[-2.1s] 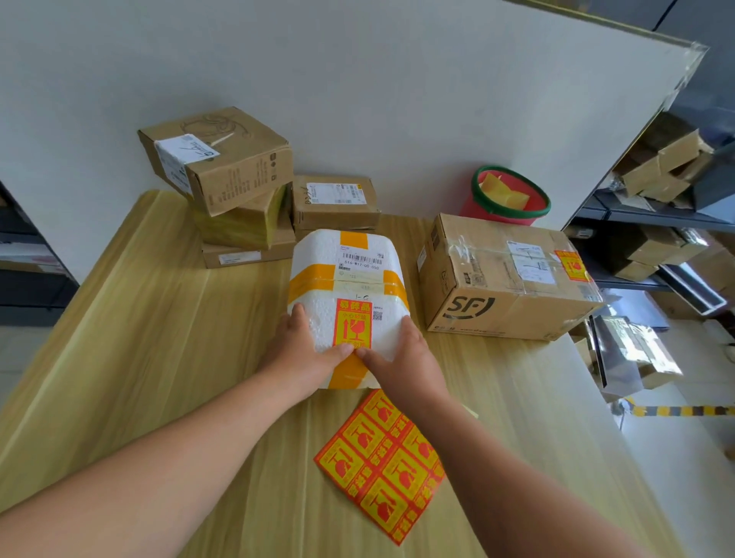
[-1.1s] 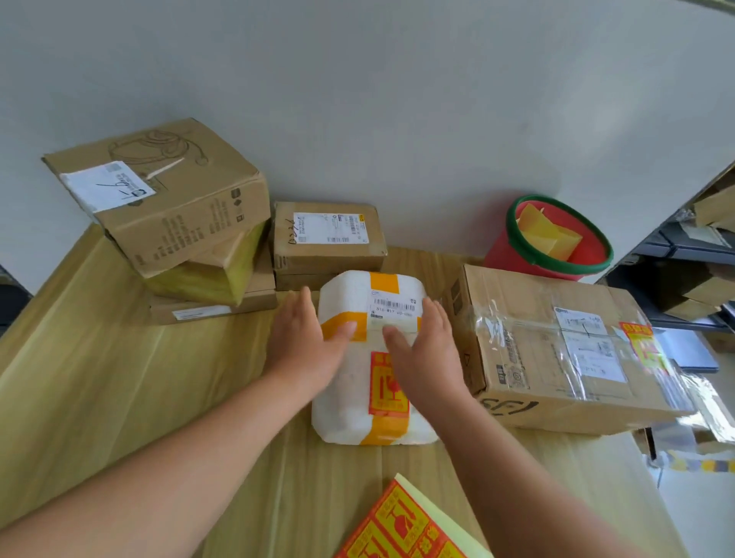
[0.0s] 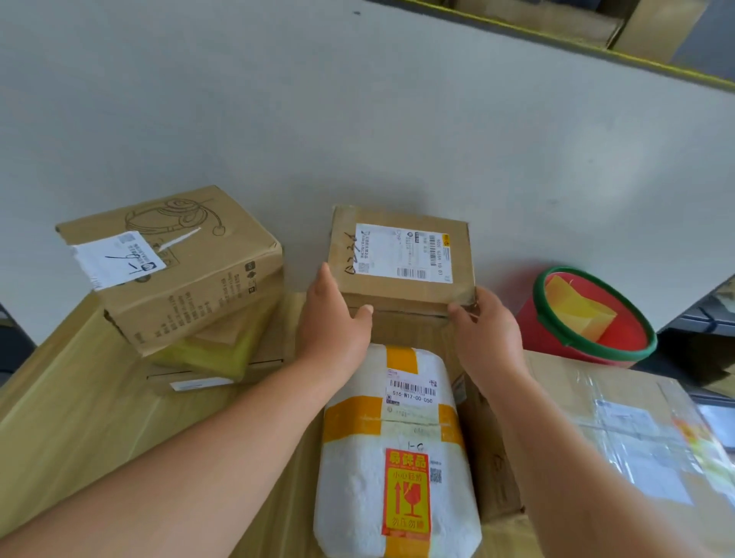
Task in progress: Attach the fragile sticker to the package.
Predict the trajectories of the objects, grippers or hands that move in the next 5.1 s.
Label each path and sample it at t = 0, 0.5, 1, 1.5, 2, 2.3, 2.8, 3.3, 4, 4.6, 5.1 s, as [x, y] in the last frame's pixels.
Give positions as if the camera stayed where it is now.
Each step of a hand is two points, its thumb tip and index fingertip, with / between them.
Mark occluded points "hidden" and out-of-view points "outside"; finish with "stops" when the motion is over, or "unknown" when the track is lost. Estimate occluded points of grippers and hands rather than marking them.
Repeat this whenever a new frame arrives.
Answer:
white foam box with orange tape: [395, 449] [395, 449] [395, 449] [395, 449] [392, 414] [399, 348] [403, 344] [403, 353] stops
small cardboard box with handwritten number: [401, 262] [380, 371] outside outside outside outside outside outside outside outside outside
left hand: [364, 299]/[324, 254] [275, 524]/[192, 428] outside outside [382, 522]/[354, 411] [375, 399]/[370, 351] [375, 418]/[362, 360] outside/[149, 464] outside outside outside
right hand: [455, 302]/[453, 295] [502, 520]/[500, 492] outside outside [406, 507]/[426, 434] [426, 410]/[435, 356] [410, 427]/[426, 365] outside/[297, 550] outside outside outside

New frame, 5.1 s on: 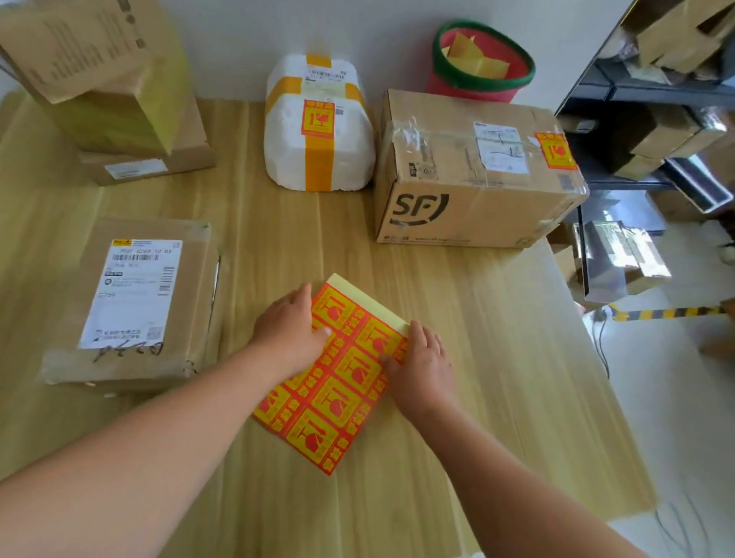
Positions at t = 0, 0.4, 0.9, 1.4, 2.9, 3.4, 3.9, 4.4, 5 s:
sheet of fragile stickers: [334, 374] [324, 378] [314, 389] [327, 351] [343, 353] [322, 347] [295, 357] stops
red and yellow fragile sticker: hidden hidden hidden hidden [375, 271] [407, 245] [294, 253] [116, 289] [49, 316]
left hand: [329, 323]/[302, 278] [311, 334]/[285, 293] [312, 342]/[288, 301] [303, 333]/[305, 327] [336, 299]/[353, 284] [277, 305]/[286, 287] [298, 264]/[289, 255] [119, 283]/[111, 285] [21, 297]/[15, 305]
right hand: [385, 348]/[418, 315] [382, 347]/[413, 308] [385, 349]/[385, 319] [413, 313]/[410, 290] [392, 251]/[380, 268] [436, 225]/[419, 234] [310, 246]/[293, 254] [116, 272]/[94, 276] [96, 297]/[77, 301]

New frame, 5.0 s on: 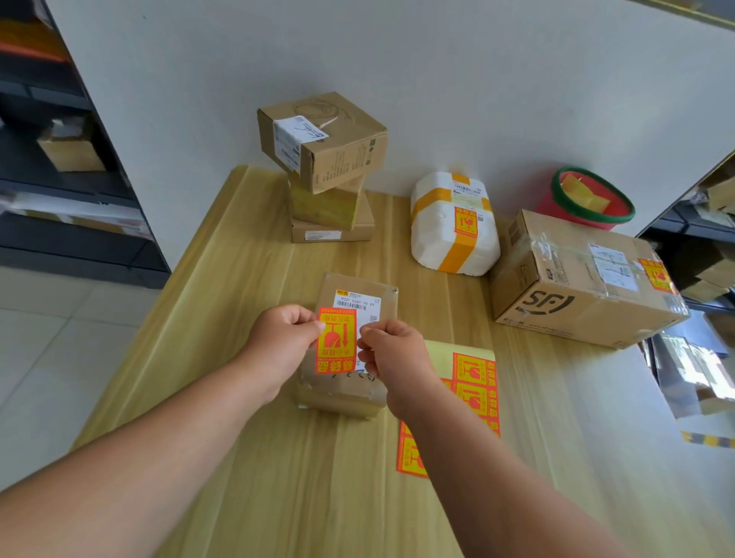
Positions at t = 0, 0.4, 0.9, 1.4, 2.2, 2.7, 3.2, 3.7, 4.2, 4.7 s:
red and yellow fragile sticker: [336, 341] [325, 352] [343, 313] [328, 323] [324, 347] [321, 355] stops
left hand: [318, 325]/[322, 330] [317, 331]/[329, 331] [334, 324]/[325, 330] [312, 325]/[305, 334] [296, 367]/[300, 343] [298, 377]/[304, 351] [289, 364]/[301, 341] [309, 353]/[315, 341] [323, 368]/[325, 331] [324, 375]/[319, 320]
right hand: [365, 334]/[359, 334] [339, 326]/[337, 329] [362, 328]/[364, 320] [361, 313]/[364, 308] [342, 346]/[338, 348] [341, 349]/[335, 353] [330, 356]/[333, 355] [343, 351]/[344, 349] [323, 371]/[334, 335] [322, 377]/[343, 328]

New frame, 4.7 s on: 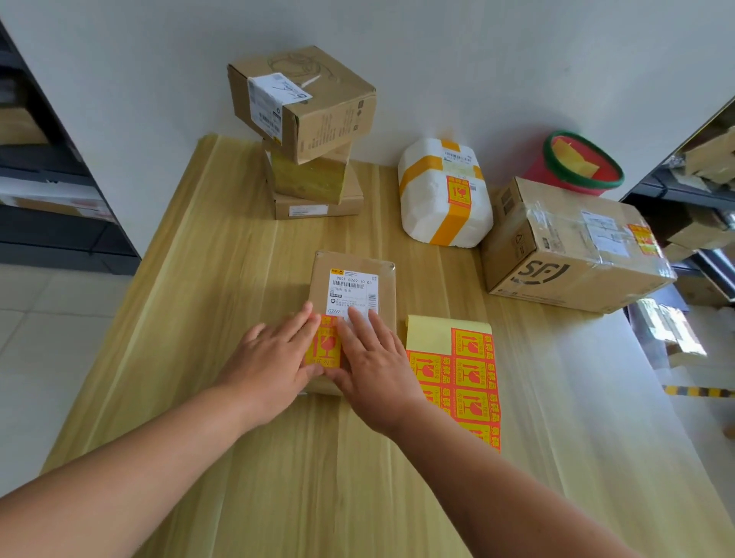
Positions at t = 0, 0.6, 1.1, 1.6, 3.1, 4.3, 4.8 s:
small cardboard box with handwritten number: [350, 316] [381, 285] [436, 262] [476, 262] [476, 268] stops
cardboard box with headset drawing: [302, 102] [302, 102] [302, 102] [302, 102] [304, 93] [343, 304] [314, 305]
red and yellow fragile sticker: [324, 343] [356, 306] [419, 274] [463, 276] stops
left hand: [325, 360]/[316, 303] [369, 338]/[355, 288] [436, 300]/[428, 264] [479, 298]/[456, 252] [241, 81]/[238, 62] [301, 277]/[278, 281] [316, 312]/[324, 351]
right hand: [324, 362]/[342, 309] [386, 341]/[418, 281] [443, 308]/[470, 255] [489, 305]/[511, 262] [287, 116]/[328, 102] [396, 254]/[400, 240] [336, 331]/[373, 277]

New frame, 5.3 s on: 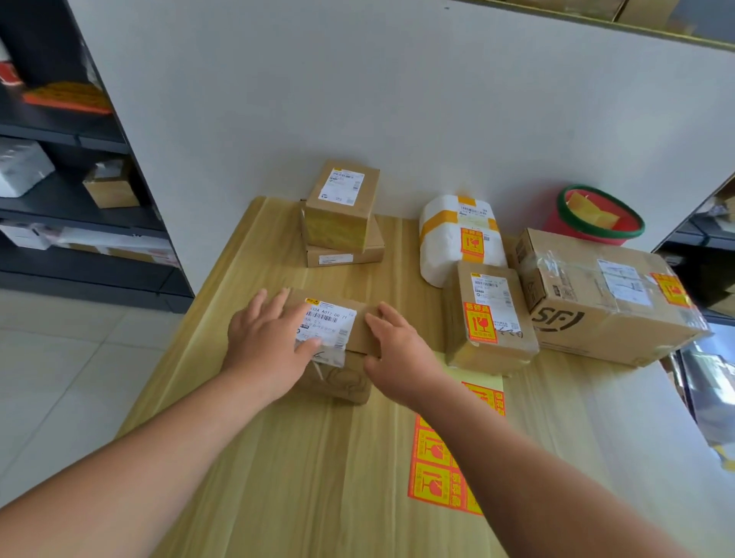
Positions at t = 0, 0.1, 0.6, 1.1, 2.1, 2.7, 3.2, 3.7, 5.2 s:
sheet of fragile stickers: [452, 443] [452, 443] [452, 443] [448, 466] [447, 480] [429, 467] [460, 450] [449, 419] [427, 406]
red and yellow fragile sticker: hidden hidden hidden hidden hidden hidden [500, 395] [502, 371] [495, 387]
left hand: [317, 333]/[305, 293] [323, 342]/[310, 303] [412, 424]/[422, 366] [429, 447]/[418, 421] [409, 470]/[405, 413] [460, 412]/[446, 362] [473, 414]/[468, 415] [472, 404]/[492, 404] [410, 413]/[429, 412]
right hand: [368, 352]/[369, 307] [377, 348]/[371, 306] [454, 410]/[471, 380] [457, 529]/[480, 475] [464, 424]/[473, 396] [477, 420]/[471, 416] [494, 406]/[514, 372] [485, 396]/[484, 380] [521, 365]/[516, 376]

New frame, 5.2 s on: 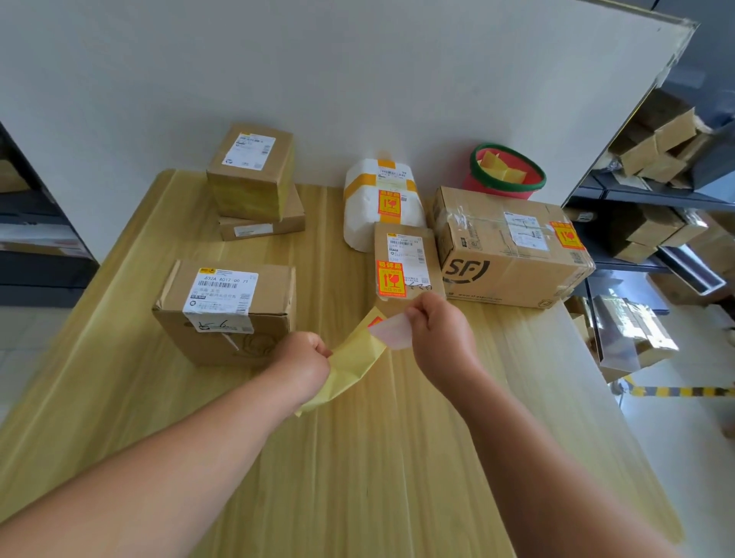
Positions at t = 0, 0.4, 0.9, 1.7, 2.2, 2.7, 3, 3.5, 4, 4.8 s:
sheet of fragile stickers: [346, 364] [349, 367] [351, 369] [351, 388] stops
red and yellow fragile sticker: [392, 331] [398, 321] [409, 319] [325, 281] [238, 283] [273, 255] [285, 278] [276, 285] [272, 287] [270, 289]
left hand: [316, 368]/[332, 364] [318, 363]/[332, 363] [320, 366]/[333, 364] [317, 281]/[318, 292] [219, 271]/[223, 276] [209, 250]/[206, 230] [236, 284]/[241, 259] [239, 277]/[239, 272] [256, 290]/[243, 268] [257, 294]/[243, 266]
right hand: [415, 308]/[410, 318] [424, 290]/[417, 300] [440, 286]/[432, 294] [339, 287]/[340, 294] [269, 273]/[266, 268] [290, 260]/[299, 256] [301, 280]/[310, 275] [294, 282]/[303, 277] stops

